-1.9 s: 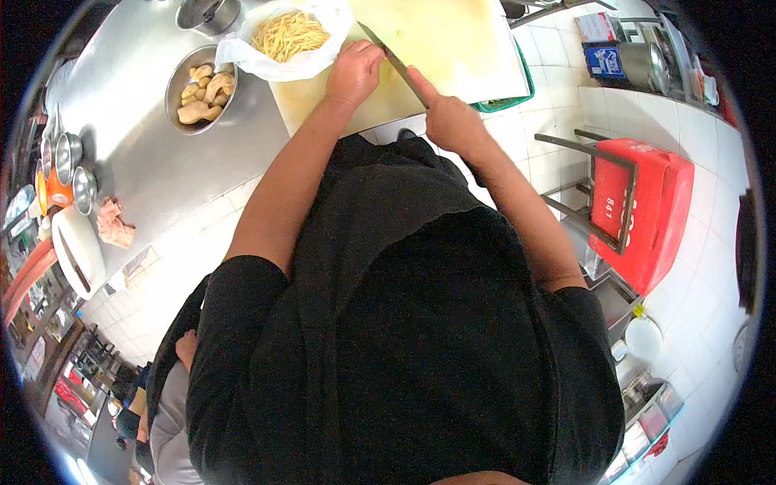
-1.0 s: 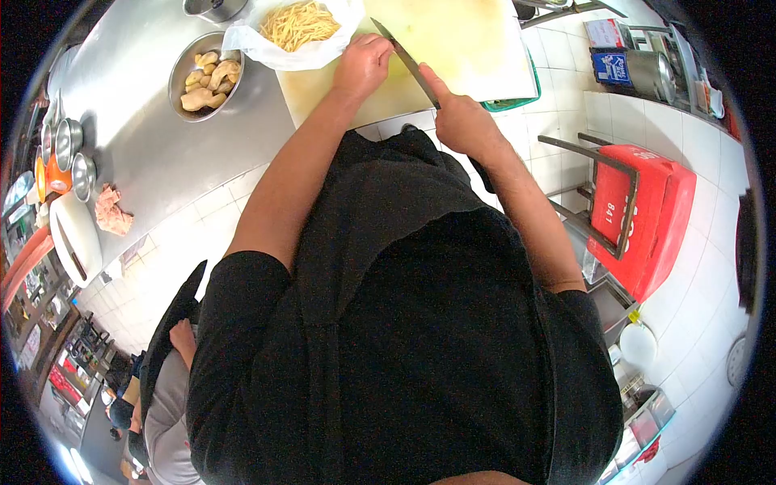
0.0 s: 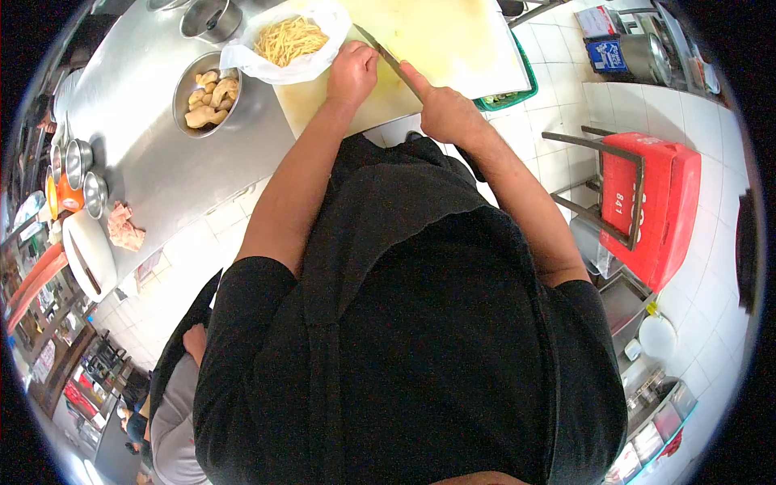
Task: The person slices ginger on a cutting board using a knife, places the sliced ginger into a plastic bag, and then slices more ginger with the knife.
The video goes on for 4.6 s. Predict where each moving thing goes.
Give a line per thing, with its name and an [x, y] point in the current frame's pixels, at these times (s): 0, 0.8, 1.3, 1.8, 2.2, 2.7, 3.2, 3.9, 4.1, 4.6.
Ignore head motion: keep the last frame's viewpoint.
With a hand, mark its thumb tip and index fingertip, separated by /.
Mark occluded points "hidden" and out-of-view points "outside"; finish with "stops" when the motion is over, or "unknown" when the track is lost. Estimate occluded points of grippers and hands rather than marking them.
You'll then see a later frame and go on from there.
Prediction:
chef's knife with black handle: [412, 86] [422, 75] [422, 83] [425, 84] [428, 91] [421, 89] [410, 81] [405, 99] [402, 100] [397, 95]
left hand: [375, 54]/[374, 56] [376, 58]/[375, 58] [393, 73]/[383, 62] [372, 71]/[363, 60] [361, 78]/[359, 75] [363, 87]/[364, 86] [370, 82]/[369, 84] [375, 71]/[373, 72] stops
right hand: [432, 115]/[405, 64] [443, 100]/[418, 50] [425, 102]/[424, 59] [426, 104]/[425, 60] [434, 113]/[431, 69] [432, 101]/[420, 57] [420, 104]/[411, 59] [424, 134]/[412, 85] [417, 136]/[407, 85] [409, 129]/[402, 78]

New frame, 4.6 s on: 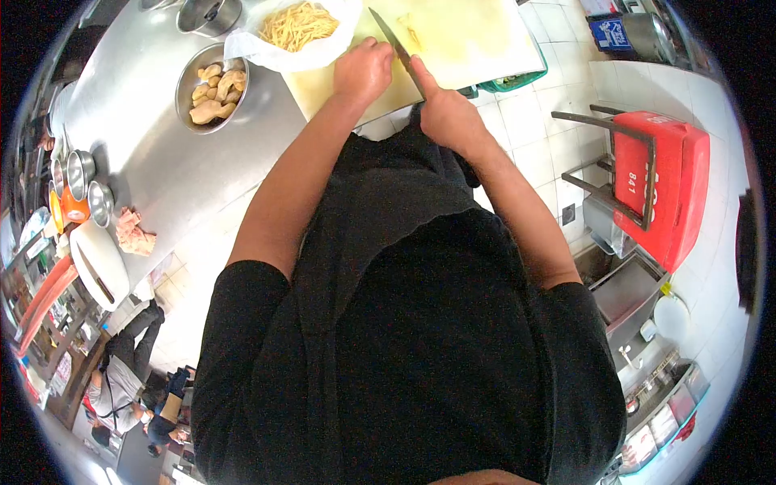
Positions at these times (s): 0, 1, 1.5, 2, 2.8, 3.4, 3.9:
chef's knife with black handle: [416, 78] [434, 64] [461, 59] [477, 64] [503, 60] [517, 37] [497, 51]
bunch of sliced ginger: [403, 46] [407, 41] [417, 37] [418, 31] [462, 38] [436, 38] [436, 38]
left hand: [390, 54]/[387, 55] [382, 64]/[385, 53] [397, 63]/[412, 33] [414, 63]/[432, 29] [456, 81]/[487, 54] [400, 59]/[404, 19] [393, 57]/[381, 22]
right hand: [430, 112]/[420, 60] [446, 86]/[435, 41] [470, 79]/[462, 40] [485, 78]/[472, 43] [535, 86]/[526, 69] [553, 73]/[540, 52] [526, 82]/[514, 58]

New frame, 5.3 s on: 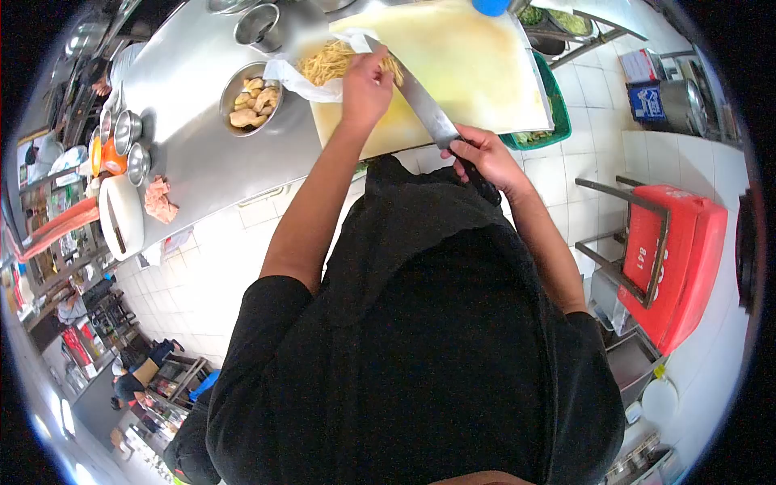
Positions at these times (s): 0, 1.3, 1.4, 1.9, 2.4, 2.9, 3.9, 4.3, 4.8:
chef's knife with black handle: [430, 115] [479, 72] [475, 67] [455, 70] stops
plastic bag of ginger strips: [323, 67] [323, 67] [323, 67] [335, 62] [321, 63] [341, 57] [344, 45] [341, 31] [337, 34]
pink cloth: [159, 200] [159, 200] [159, 200] [159, 200] [159, 200] [158, 199] [175, 192] stops
left hand: [389, 74]/[387, 51] [318, 111]/[310, 89] [304, 126]/[296, 106] [237, 187]/[224, 178] [199, 195]/[189, 191] [180, 208]/[165, 208] [215, 191]/[203, 185] [245, 148]/[230, 136] [297, 84]/[281, 70]
right hand: [451, 143]/[436, 135] [489, 106]/[495, 92] [476, 92]/[483, 78] [383, 36]/[387, 34] [344, 30]/[341, 25] [403, 103]/[403, 101] outside outside [360, 26]/[350, 5]

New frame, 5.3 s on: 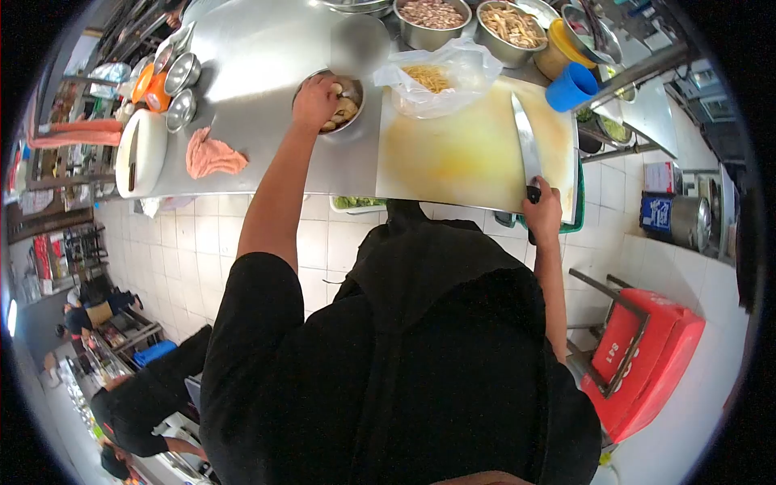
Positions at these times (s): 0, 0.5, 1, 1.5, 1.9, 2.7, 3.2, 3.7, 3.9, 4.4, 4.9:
chef's knife with black handle: [530, 161] [474, 206] [471, 204] [493, 185] [492, 188] [490, 184] [524, 134] [503, 210] [509, 216] [530, 208] [503, 216]
small peeled ginger piece: hidden hidden [337, 89] [384, 140] [410, 147] [428, 141] [425, 95] [412, 102] [409, 117] [476, 161] [478, 173]
left hand: [331, 93]/[332, 78] [335, 92]/[335, 83] [341, 91]/[337, 81] [384, 148]/[382, 135] [411, 155]/[410, 135] [430, 143]/[431, 123] [429, 93]/[439, 64] [411, 107]/[416, 85] [410, 120]/[414, 95] [472, 163]/[477, 156] [470, 172]/[478, 168]
right hand: [527, 198]/[539, 177] [492, 242]/[498, 237] [483, 233]/[484, 212] [500, 219]/[503, 198] [503, 227]/[505, 205] [502, 220]/[503, 197] [542, 174]/[538, 147] [521, 240]/[516, 220] [518, 242]/[516, 228] [531, 237]/[536, 225] [515, 250]/[518, 214]

